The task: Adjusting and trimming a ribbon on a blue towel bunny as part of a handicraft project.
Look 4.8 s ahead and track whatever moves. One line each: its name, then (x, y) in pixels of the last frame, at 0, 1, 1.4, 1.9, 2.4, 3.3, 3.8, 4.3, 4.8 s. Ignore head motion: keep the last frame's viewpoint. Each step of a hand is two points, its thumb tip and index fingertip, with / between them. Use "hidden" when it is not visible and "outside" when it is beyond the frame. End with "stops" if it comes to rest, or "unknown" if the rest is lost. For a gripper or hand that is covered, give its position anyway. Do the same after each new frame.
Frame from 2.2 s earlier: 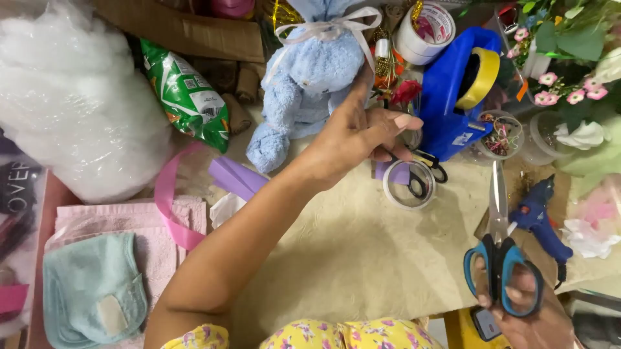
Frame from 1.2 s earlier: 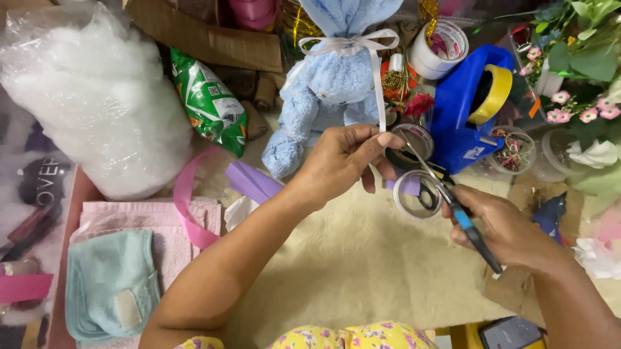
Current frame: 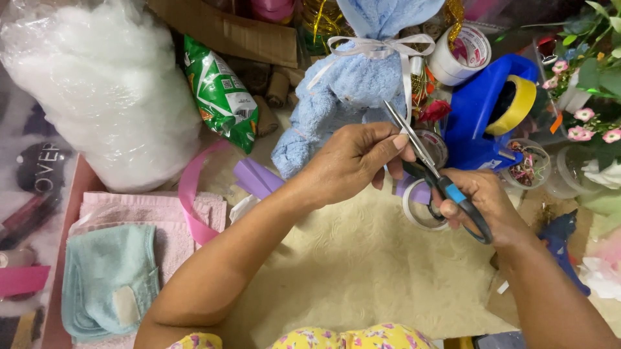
blue and black scissors: (435, 177) (429, 167) (426, 167) (435, 152) (380, 161) (332, 149) (319, 146) stops
white ribbon offcuts: hidden hidden hidden (350, 112) (263, 54) (283, 84) (286, 87) stops
left hand: (405, 136)/(410, 164) (403, 140)/(404, 170) (402, 140)/(404, 169) (346, 94)/(335, 130) (282, 50)/(303, 61) (317, 91)/(297, 109) (317, 93)/(301, 109) (318, 97)/(303, 113) (320, 99)/(299, 113)
right hand: (442, 202)/(439, 208) (429, 197)/(435, 200) (426, 197)/(432, 202) (446, 196)/(419, 190) (384, 188)/(380, 188) (339, 177)/(338, 180) (330, 172)/(335, 179) stops

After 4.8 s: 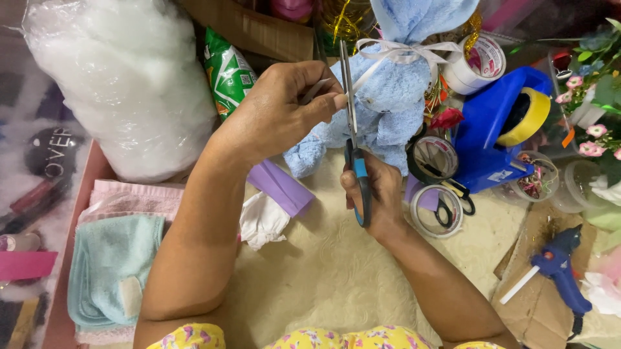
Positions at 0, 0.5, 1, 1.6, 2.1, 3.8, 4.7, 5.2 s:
blue and black scissors: (354, 143) (343, 151) (412, 231) (409, 221) stops
blue towel bunny: (378, 99) (378, 99) (378, 99) (378, 99) (378, 99) (378, 99) (375, 87) (374, 86)
white ribbon offcuts: (314, 89) (313, 86) (411, 138) (376, 220) (362, 198) hidden hidden hidden
left hand: (345, 99)/(323, 111) (329, 91)/(319, 104) (414, 154)/(422, 163) (383, 208)/(390, 201) (362, 197)/(377, 188) (332, 100)/(326, 75) (372, 101)/(360, 36) (338, 114)/(330, 48)
right hand: (343, 171)/(346, 180) (332, 183)/(332, 175) (411, 259)/(438, 255) (434, 235)/(437, 216) (365, 209)/(375, 203) (596, 233)/(593, 224) (402, 84)/(423, 43) (387, 117)/(421, 71)

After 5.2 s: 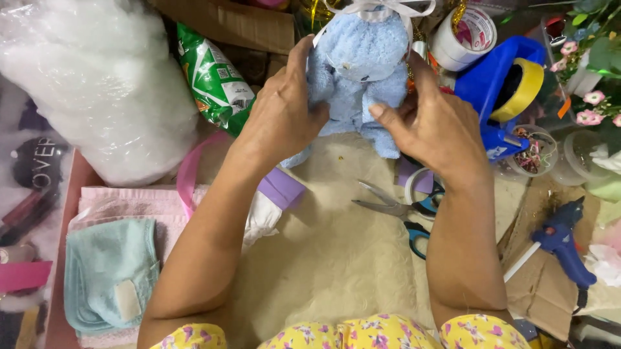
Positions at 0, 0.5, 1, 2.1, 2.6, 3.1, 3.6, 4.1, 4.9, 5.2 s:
pink ribbon strip: (186, 176) (186, 176) (186, 176) (186, 176) (186, 176) (186, 176) (217, 173) (364, 195) (178, 167) (205, 147)
left hand: (322, 108)/(307, 38) (318, 103)/(318, 49) (328, 105)/(310, 48) (240, 55)/(230, 23) (204, 38)/(163, 74) (227, 148)/(216, 154) (200, 145)/(194, 154) (326, 157)/(333, 157) (171, 92)/(196, 93) (195, 79)/(195, 81)
right hand: (371, 107)/(406, 54) (395, 103)/(402, 73) (403, 97)/(409, 43) (403, 103)/(408, 60) (398, 101)/(407, 50) (458, 101)/(469, 59) (445, 124)/(449, 73) (382, 178)/(363, 143) (315, 202)/(303, 174) (292, 228)/(270, 205)

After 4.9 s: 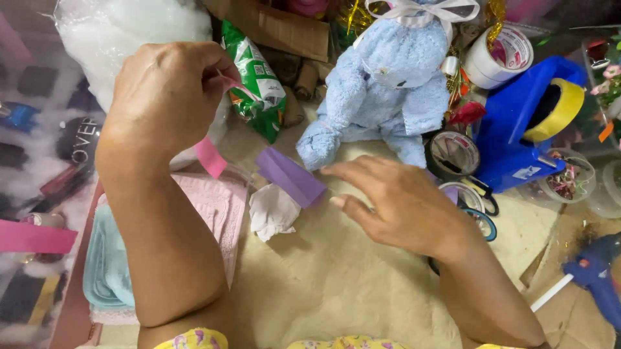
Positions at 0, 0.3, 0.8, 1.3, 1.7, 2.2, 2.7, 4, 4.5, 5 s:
green snack bag: (256, 82) (256, 82) (261, 74) (236, 63) (160, 60) (200, 82) (194, 82) (101, 71) (146, 78) (227, 56)
pink ribbon strip: (209, 145) (233, 134) (253, 147) (226, 137) (157, 151) (181, 160) (181, 152) (101, 145) (137, 150) (220, 149)
folded purple paper: (290, 177) (290, 177) (288, 172) (285, 171) (282, 164) (265, 157) (266, 161) (280, 168) stops
brown cardboard strip: (277, 29) (277, 29) (277, 29) (277, 29) (277, 29) (277, 29) (277, 29) (281, 32) (289, 37) (309, 42)
left hand: (207, 81)/(230, 85) (230, 73)/(230, 75) (288, 102)/(237, 54) (218, 67)/(204, 18) (141, 45)/(95, 21) (205, 74)/(193, 28) (190, 76)/(182, 30) (143, 68)/(127, 20) (165, 65)/(149, 17) (218, 72)/(218, 48)
right hand: (335, 200)/(325, 173) (307, 229)/(288, 203) (304, 223)/(294, 194) (303, 220)/(301, 186) (289, 206)/(295, 169) (270, 200)/(257, 173) (265, 153)/(268, 146) (223, 49)/(217, 31) (268, 85)/(276, 53) (263, 120)/(273, 76)

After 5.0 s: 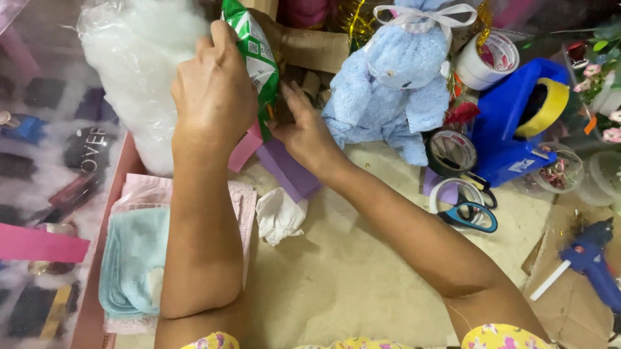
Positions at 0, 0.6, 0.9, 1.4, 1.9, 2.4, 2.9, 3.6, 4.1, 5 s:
green snack bag: (256, 56) (260, 64) (240, 54) (220, 53) (215, 58) (216, 54) (216, 46) (221, 48) (222, 52) (237, 57)
pink ribbon strip: (247, 143) (255, 140) (248, 126) (228, 122) (219, 116) (220, 113) (223, 112) (225, 123) (228, 126) (233, 133)
gold glitter ribbon: hidden hidden hidden hidden (256, 32) (417, 71) (474, 52) (510, 40) (483, 32) (483, 28)
left hand: (228, 77)/(228, 54) (237, 82)/(227, 55) (199, 70)/(192, 30) (177, 66)/(173, 35) (171, 62)/(161, 51) (169, 55)/(157, 43) (173, 58)/(156, 27) (192, 63)/(164, 39) (200, 68)/(169, 48) (205, 71)/(193, 50)
right hand: (270, 123)/(278, 80) (337, 243)/(320, 195) (306, 194)/(294, 155) (276, 76)/(270, 51) (256, 49)/(245, 8) (438, 139)/(454, 65) unknown

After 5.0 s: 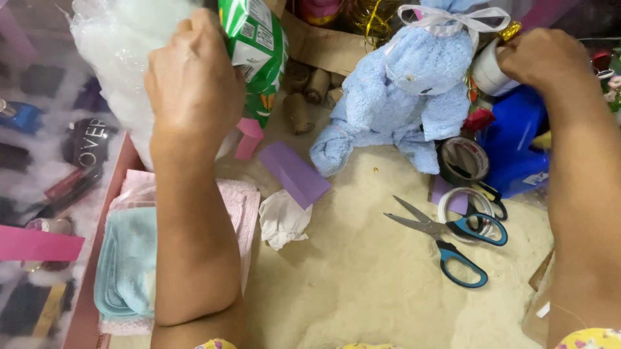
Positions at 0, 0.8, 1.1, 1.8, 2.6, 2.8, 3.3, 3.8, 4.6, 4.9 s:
blue and black scissors: (442, 230) (442, 230) (442, 230) (450, 228) (460, 228) (451, 229) (444, 230) (436, 228) stops
blue towel bunny: (404, 89) (404, 89) (404, 89) (404, 89) (404, 89) (404, 89) (407, 88) (413, 82) (408, 63) (411, 63)
green snack bag: (256, 53) (270, 50) (268, 60) (269, 52) stops
pink ribbon strip: (249, 134) (274, 120) (272, 126) (274, 137) stops
gold glitter ribbon: (508, 32) (518, 48) stops
left hand: (221, 65)/(210, 43) (258, 79)/(233, 48) (252, 88)/(232, 40) (254, 79)/(226, 32) (320, 119)/(311, 97) (331, 131)/(322, 121) (344, 123)/(333, 117) (359, 139)/(345, 116) (355, 122)/(346, 114) (357, 115)/(351, 115)
right hand: (499, 49)/(517, 55) (513, 202)/(510, 158) (472, 251)/(469, 219) (460, 252)/(475, 219) (470, 248)/(484, 225) (463, 252)/(474, 228) (462, 253)/(466, 227) (426, 180)/(433, 160) (394, 118)/(416, 131) (399, 120)/(421, 114)

